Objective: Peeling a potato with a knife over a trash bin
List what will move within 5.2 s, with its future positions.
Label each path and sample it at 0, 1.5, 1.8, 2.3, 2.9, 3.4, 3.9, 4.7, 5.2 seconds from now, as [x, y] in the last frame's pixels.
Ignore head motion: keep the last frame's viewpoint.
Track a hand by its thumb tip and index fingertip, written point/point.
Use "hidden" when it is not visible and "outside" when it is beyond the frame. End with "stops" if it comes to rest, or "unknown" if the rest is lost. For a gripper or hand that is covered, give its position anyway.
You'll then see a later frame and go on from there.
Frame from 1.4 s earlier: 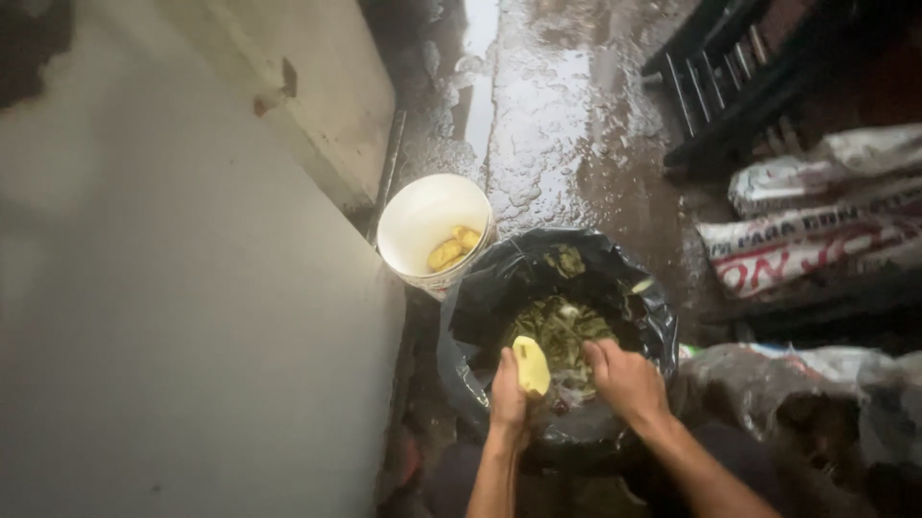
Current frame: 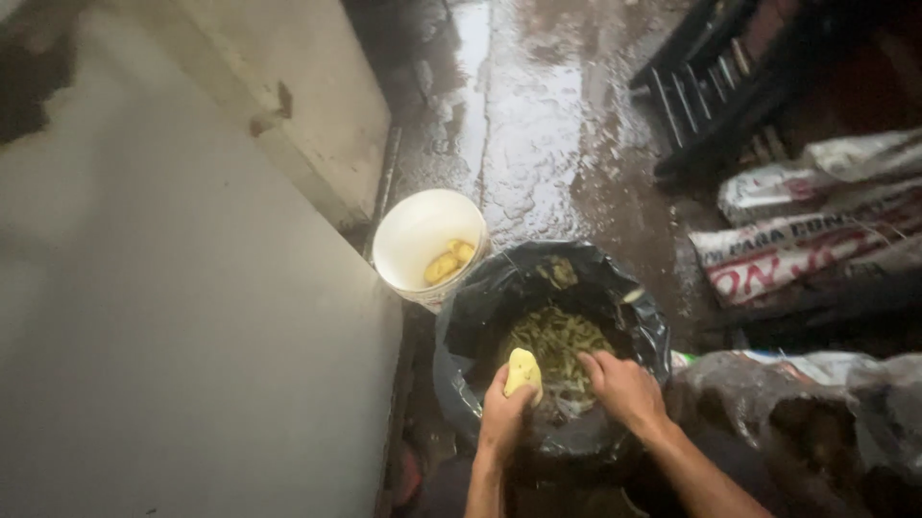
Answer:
peeled yellow potato: [523, 374] [519, 365] [520, 368] [538, 385] [525, 383] [529, 381] [524, 372] [524, 374] [521, 382]
small knife: [573, 355] [565, 367] [556, 367] [549, 360] [544, 376] [548, 381] [549, 374] [554, 370] [561, 364]
left hand: [527, 389]/[524, 364] [534, 379]/[509, 340] [539, 378]/[506, 358] [550, 407]/[533, 368] [527, 403]/[524, 364] [536, 399]/[525, 362] [538, 395]/[523, 358] [513, 363]/[523, 351] [504, 366]/[521, 357]
right hand: [587, 362]/[594, 369] [581, 367]/[590, 396] [568, 368]/[578, 408] [570, 366]/[561, 388] [561, 391]/[569, 400] [565, 394]/[570, 396] [563, 390]/[560, 382] [568, 378]/[569, 382] [574, 369]/[574, 381]

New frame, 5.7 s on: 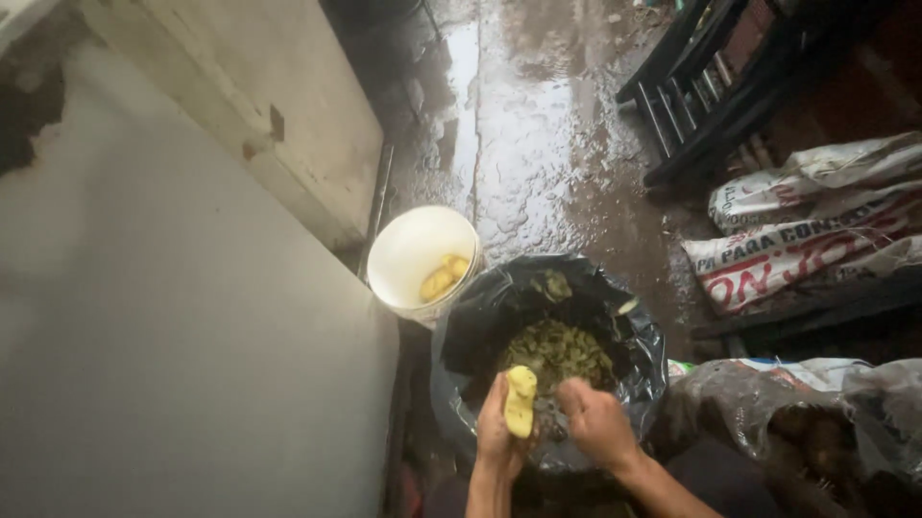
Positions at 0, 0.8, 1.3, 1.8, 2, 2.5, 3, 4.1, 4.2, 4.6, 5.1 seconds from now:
peeled yellow potato: [520, 400] [516, 403] [519, 398] [516, 392] [513, 403] [520, 401] [517, 406] [512, 399] [489, 369] [429, 291] hidden
small knife: [556, 386] [565, 382] [533, 404] [549, 394] [563, 386] [559, 382] [547, 395] [563, 382] [554, 383] [560, 384] [695, 372]
left hand: [501, 377]/[521, 376] [492, 380]/[516, 376] [496, 377]/[526, 388] [495, 378]/[509, 378] [473, 382]/[517, 381] [489, 379]/[530, 394] [488, 380]/[524, 397] [479, 372]/[522, 396] [455, 346]/[498, 359] [473, 333]/[457, 320] [574, 404]/[563, 383]
right hand: [565, 391]/[564, 400] [577, 386]/[581, 386] [544, 414]/[548, 414] [562, 400]/[554, 413] [575, 390]/[584, 412] [574, 386]/[585, 396] [559, 404]/[562, 405] [580, 391]/[592, 399] [573, 394]/[588, 408] [575, 392]/[586, 408] [706, 406]/[716, 406]

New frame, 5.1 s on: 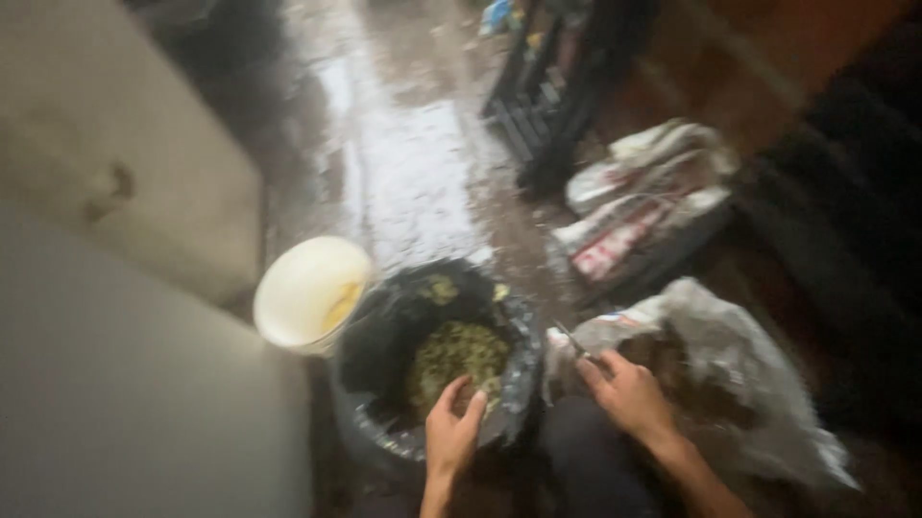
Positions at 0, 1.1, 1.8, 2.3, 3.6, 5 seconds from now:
long brown-skinned potato: hidden hidden [470, 347] [402, 430] [414, 427] [400, 416]
small knife: [573, 342] hidden [591, 373] [442, 413] [445, 385] [433, 421]
left hand: [480, 400]/[469, 383] [654, 372]/[644, 360] [425, 332]/[467, 322] [367, 415]/[399, 409] [391, 409]/[416, 407] [378, 406]/[405, 399]
right hand: [585, 369]/[596, 367] [700, 439]/[708, 417] [614, 398]/[613, 400] [460, 420]/[466, 424] [453, 385]/[462, 395] [447, 428]/[458, 435]

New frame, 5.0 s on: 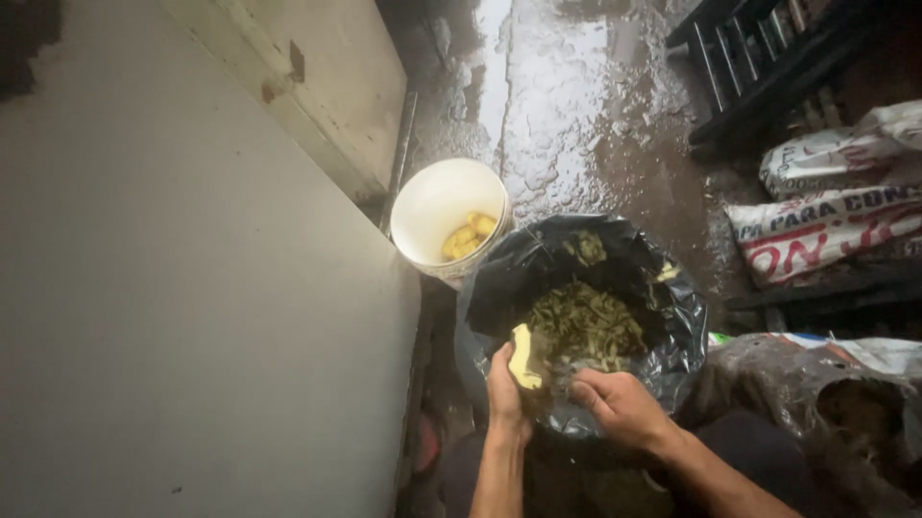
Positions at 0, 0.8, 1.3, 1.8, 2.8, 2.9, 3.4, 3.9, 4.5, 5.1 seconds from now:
long brown-skinned potato: [526, 363] [532, 368] [530, 373] [532, 370] [539, 368] [543, 370] [536, 370] [543, 372] [540, 375] [517, 355]
small knife: [558, 378] [583, 345] [544, 385] [595, 335] [579, 348] [570, 346] [586, 339] [557, 358] [586, 342] [573, 361]
left hand: [504, 346]/[535, 348] [507, 345]/[541, 349] [514, 352]/[534, 353] [515, 350]/[538, 352] [521, 343]/[546, 346] [527, 351]/[550, 349] [518, 349]/[543, 354] [523, 351]/[545, 356] [524, 353]/[544, 355] [490, 344]/[516, 341]
right hand: [574, 391]/[580, 401] [604, 356]/[610, 375] [569, 387]/[579, 396] [607, 340]/[610, 362] [592, 352]/[590, 360] [587, 353]/[577, 363] [598, 346]/[603, 359] [582, 374]/[590, 377] [596, 347]/[596, 367] [585, 366]/[597, 368]

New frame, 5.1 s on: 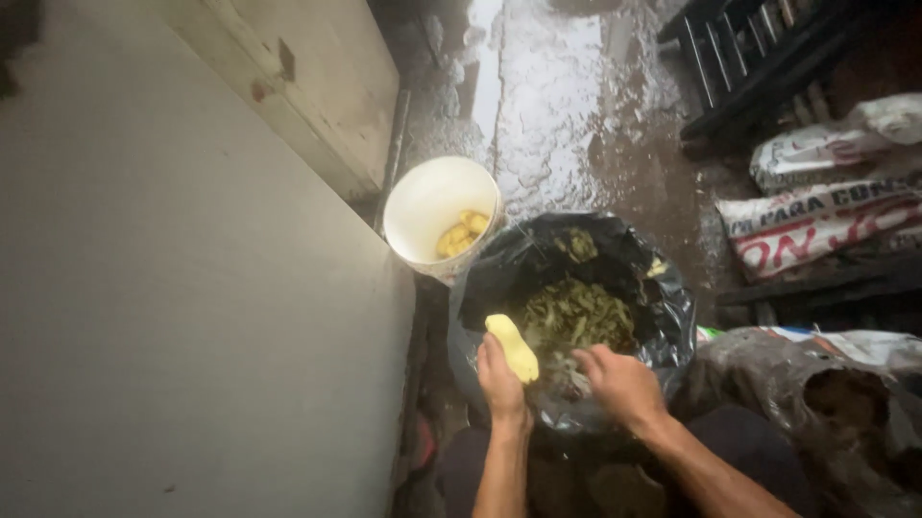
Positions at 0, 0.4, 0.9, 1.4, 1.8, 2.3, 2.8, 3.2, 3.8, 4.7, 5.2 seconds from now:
long brown-skinned potato: [511, 350] [522, 358] [517, 359] [530, 366] [534, 366] [538, 370] [545, 380] [523, 369] [533, 382] [537, 386] [521, 370]
small knife: [568, 354] [563, 351] [536, 373] [579, 340] [559, 345] [554, 345] [577, 334] [587, 339] [580, 343] [566, 339] [537, 385]
left hand: [485, 340]/[510, 336] [496, 343]/[520, 332] [491, 341]/[530, 363] [505, 345]/[538, 344] [509, 342]/[539, 371] [517, 344]/[548, 361] [532, 359]/[556, 360] [502, 345]/[529, 345] [505, 344]/[536, 361] [519, 348]/[547, 363] [500, 345]/[523, 348]
right hand: [580, 358]/[592, 361] [575, 356]/[585, 371] [557, 383]/[572, 387] [590, 342]/[596, 367] [580, 346]/[581, 361] [570, 353]/[575, 355] [590, 340]/[596, 366] [598, 342]/[605, 366] [588, 344]/[597, 364] [587, 348]/[596, 364] [556, 393]/[575, 398]

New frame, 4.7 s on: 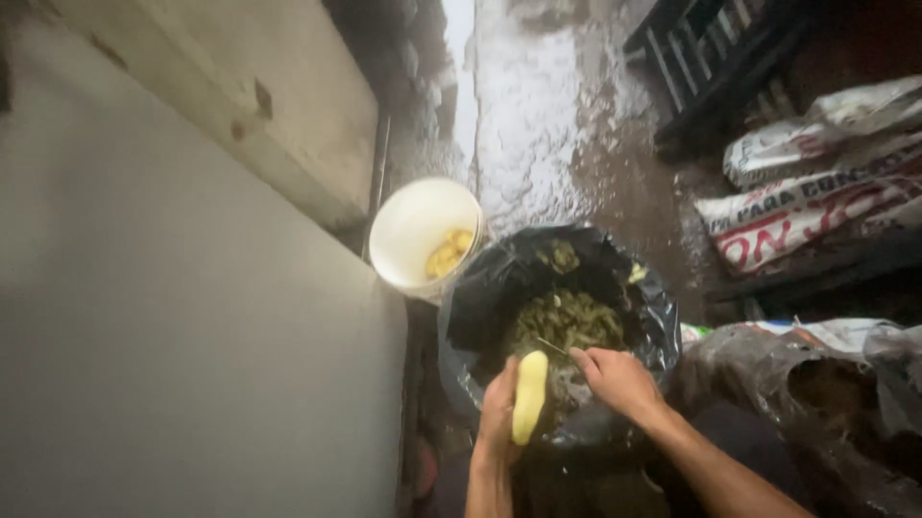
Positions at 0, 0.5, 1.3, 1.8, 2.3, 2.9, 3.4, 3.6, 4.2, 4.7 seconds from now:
long brown-skinned potato: [529, 397] [513, 381] [510, 376] [508, 380] [512, 377] [523, 383] [512, 378] [514, 378] [529, 388] [528, 390]
small knife: [556, 348] [529, 396] [532, 381] [536, 393] [528, 384] [559, 366] [538, 386] [562, 363] [552, 377] [549, 381]
left hand: [509, 360]/[538, 373] [491, 358]/[515, 359] [484, 361]/[508, 359] [480, 370]/[508, 366] [483, 364]/[509, 362] [495, 363]/[523, 359] [480, 365]/[510, 362] [484, 363]/[511, 358] [511, 361]/[535, 361] [510, 365]/[530, 362]
right hand: [577, 356]/[588, 371] [548, 402]/[567, 407] [548, 391]/[568, 397] [551, 403]/[569, 410] [546, 394]/[565, 399] [571, 370]/[588, 377] [550, 399]/[552, 403] [576, 368]/[587, 388] [573, 388]/[579, 397] [566, 396]/[573, 399]

